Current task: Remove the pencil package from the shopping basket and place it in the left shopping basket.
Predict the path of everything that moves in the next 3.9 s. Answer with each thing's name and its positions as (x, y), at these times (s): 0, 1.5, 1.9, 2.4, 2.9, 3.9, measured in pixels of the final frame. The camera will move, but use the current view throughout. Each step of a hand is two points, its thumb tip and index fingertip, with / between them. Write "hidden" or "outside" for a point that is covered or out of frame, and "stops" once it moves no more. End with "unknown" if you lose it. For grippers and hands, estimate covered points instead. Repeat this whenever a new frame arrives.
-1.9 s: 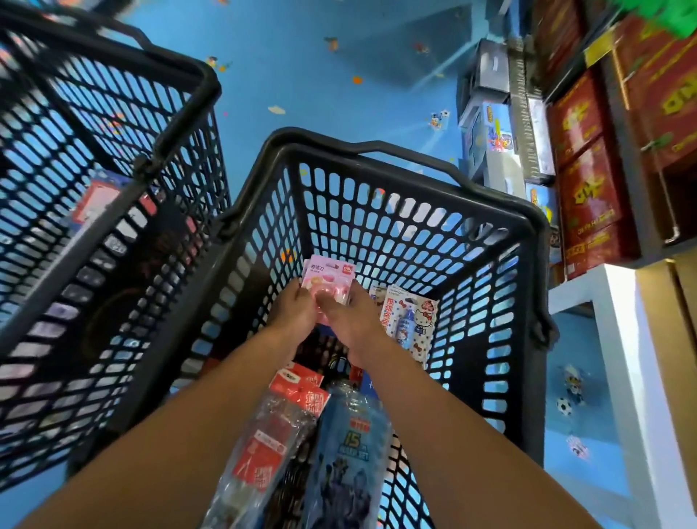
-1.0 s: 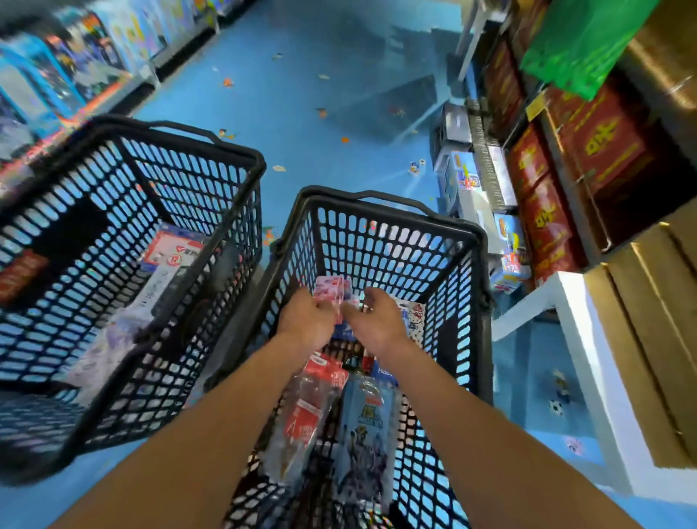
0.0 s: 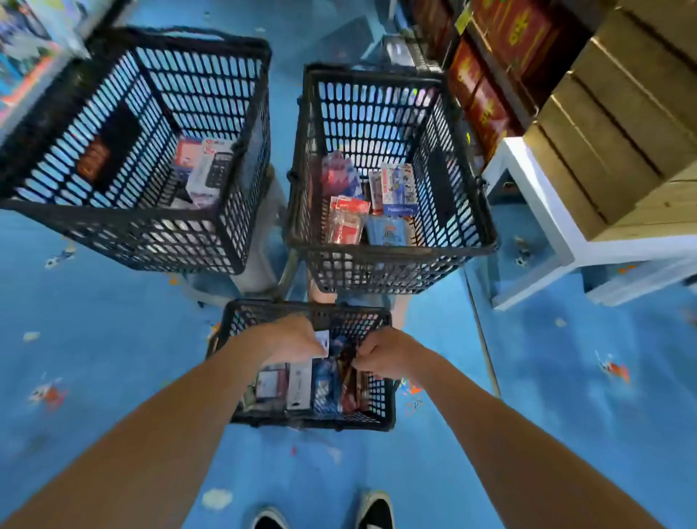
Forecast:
bunch of red pencil packs: (350, 387) (316, 344) (307, 347) (304, 349) (299, 349) (306, 350)
left hand: (317, 353)/(299, 345) (315, 349)/(319, 344) (306, 349)/(311, 345) (304, 353)/(310, 344) (301, 348)/(308, 342) (315, 344)/(310, 337)
right hand: (355, 363)/(370, 370) (322, 345)/(319, 347) (362, 382)/(347, 374) (353, 383)/(346, 378) (329, 344)/(327, 346) (349, 377)/(340, 372)

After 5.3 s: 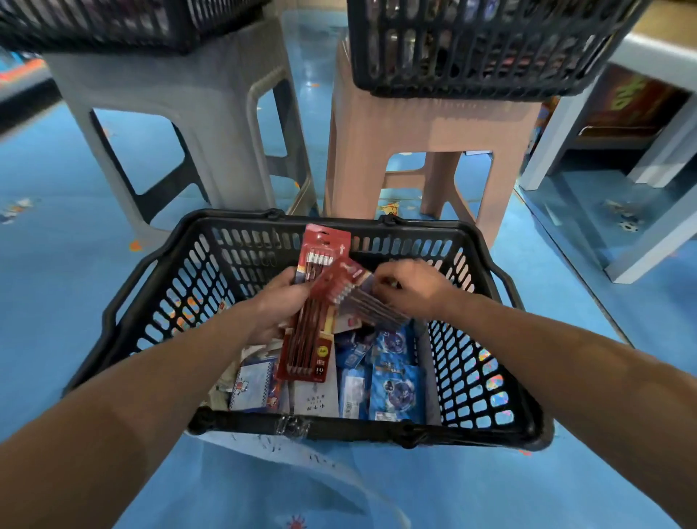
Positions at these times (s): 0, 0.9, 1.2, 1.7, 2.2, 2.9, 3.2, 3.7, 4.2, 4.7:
bunch of red pencil packs: (313, 304) (320, 317) (316, 327) (320, 329) (317, 320) (296, 290) (321, 289) (329, 275) (326, 255) (268, 207)
left hand: (329, 278)/(323, 278) (334, 296)/(337, 303) (332, 313)/(328, 315) (338, 315)/(328, 314) (334, 306)/(330, 308) (288, 242)/(316, 268) (300, 223)/(341, 267) (323, 240)/(345, 251) (318, 219)/(354, 241) (251, 209)/(289, 210)
right hand: (376, 286)/(371, 292) (348, 292)/(363, 313) (444, 372)/(430, 350) (441, 390)/(426, 371) (395, 374)/(393, 363) (340, 245)/(339, 252) (335, 247)/(338, 255) (312, 232)/(311, 248) (295, 249)/(318, 221) (245, 217)/(265, 176)

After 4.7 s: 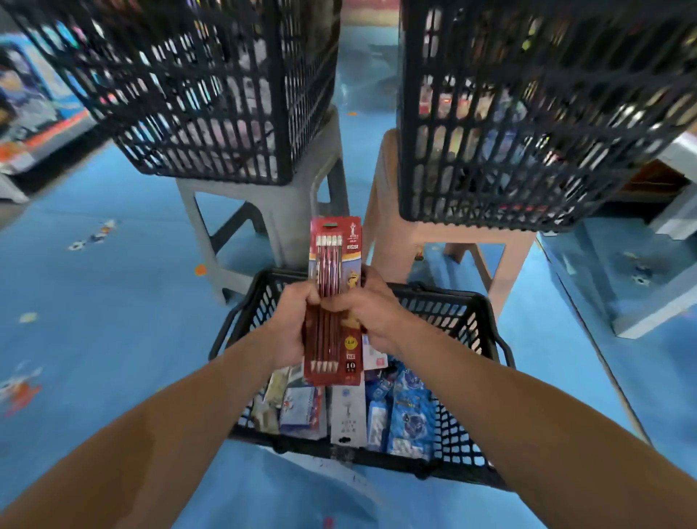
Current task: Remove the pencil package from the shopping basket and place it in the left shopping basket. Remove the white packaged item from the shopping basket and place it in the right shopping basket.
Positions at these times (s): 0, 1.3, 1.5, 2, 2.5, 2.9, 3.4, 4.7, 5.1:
bunch of red pencil packs: (334, 301) hidden outside outside (181, 86) (182, 94) outside hidden hidden

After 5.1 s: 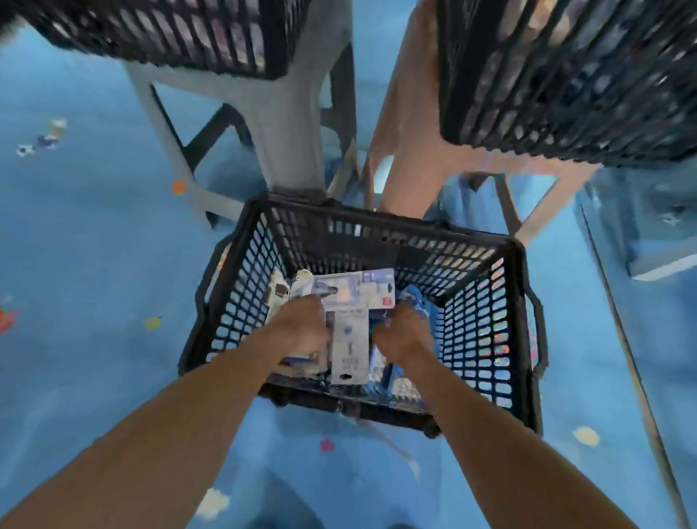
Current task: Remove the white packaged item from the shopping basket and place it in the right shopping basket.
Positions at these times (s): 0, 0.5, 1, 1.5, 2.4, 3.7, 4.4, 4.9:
red pencil pack with white back: (350, 346) (350, 346) (350, 346) (348, 337) (373, 335) (390, 348) (398, 373) (400, 356)
bunch of white blister packs: (351, 290) (343, 281) (319, 278) (308, 273) (309, 281) (290, 307) (288, 293) (287, 290)
left hand: (319, 330)/(314, 322) (335, 293)/(327, 258) (315, 289)/(315, 280) (304, 284)/(306, 278) (304, 288)/(313, 282) (288, 306)/(291, 298) (287, 290)/(287, 286) (286, 287)/(280, 278)
right hand: (380, 327)/(388, 324) (373, 278)/(378, 283) (367, 254)/(365, 260) (365, 337)/(340, 323) (374, 294)/(373, 305) (377, 312)/(376, 274) (392, 322)/(398, 287) (342, 332)/(350, 328)

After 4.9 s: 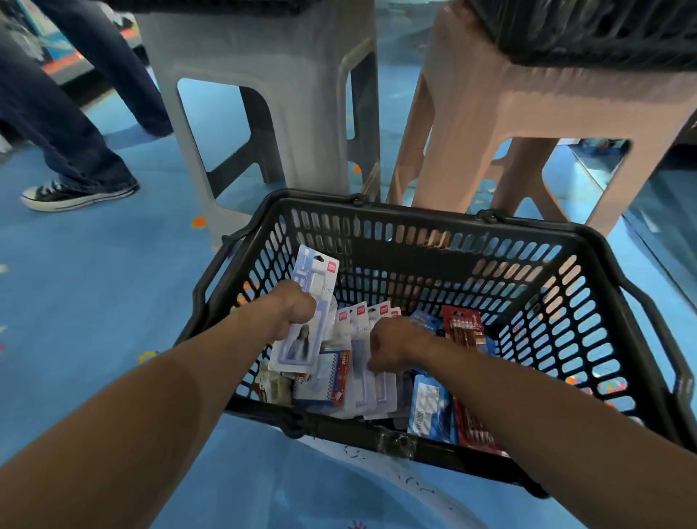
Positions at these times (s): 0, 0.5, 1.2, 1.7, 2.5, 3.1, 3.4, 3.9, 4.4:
bunch of white blister packs: (306, 310) (309, 314) (309, 311) (311, 312) (310, 334) (307, 334) (312, 327) (308, 312) (360, 283)
small blue and red cartoon notepad pack: (323, 377) (323, 377) (354, 367) (443, 373) (442, 383) stops
left hand: (305, 305)/(298, 298) (303, 308)/(297, 296) (304, 307)/(302, 299) (310, 311)/(311, 306) (312, 325)/(304, 315) (306, 327)/(306, 322) (312, 315)/(306, 309) (291, 305)/(310, 308) (353, 269)/(378, 282)
right hand: (373, 362)/(383, 358) (354, 369)/(366, 362) (367, 346)/(368, 346) (414, 339)/(418, 310) (334, 373)/(377, 330) (324, 369)/(359, 310) (356, 342)/(376, 303) (388, 314)/(416, 274) (358, 296)/(378, 261)

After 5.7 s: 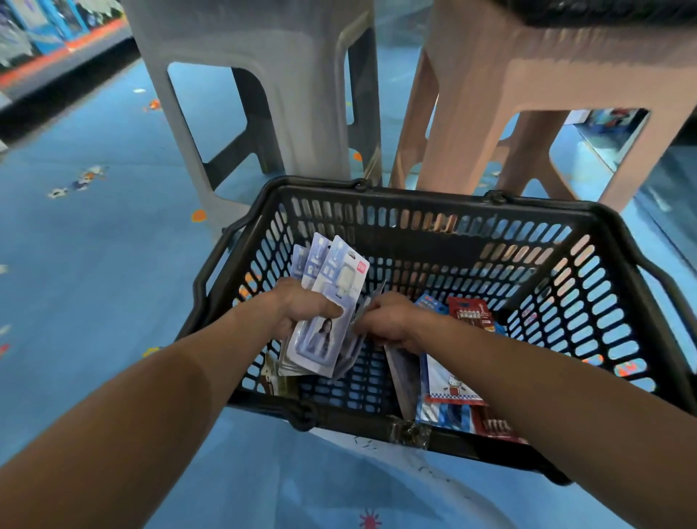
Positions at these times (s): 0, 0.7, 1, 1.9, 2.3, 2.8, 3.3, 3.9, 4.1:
bunch of white blister packs: (326, 307) (323, 306) (332, 301) (330, 291) (328, 299) (329, 300) (329, 300) (348, 295) (356, 289)
left hand: (339, 317)/(327, 305) (344, 310)/(317, 299) (359, 299)/(326, 292) (351, 292)/(335, 284) (352, 304)/(316, 290) (354, 301)/(312, 283) (357, 303)/(323, 291) (372, 272)/(376, 299) (384, 266)/(382, 293)
right hand: (353, 334)/(359, 327) (382, 300)/(384, 302) (399, 268)/(402, 271) (376, 320)/(378, 318) (412, 409)/(383, 371) (428, 405)/(400, 373) (388, 333)/(372, 328) (370, 274)/(395, 286) (387, 267)/(388, 271)

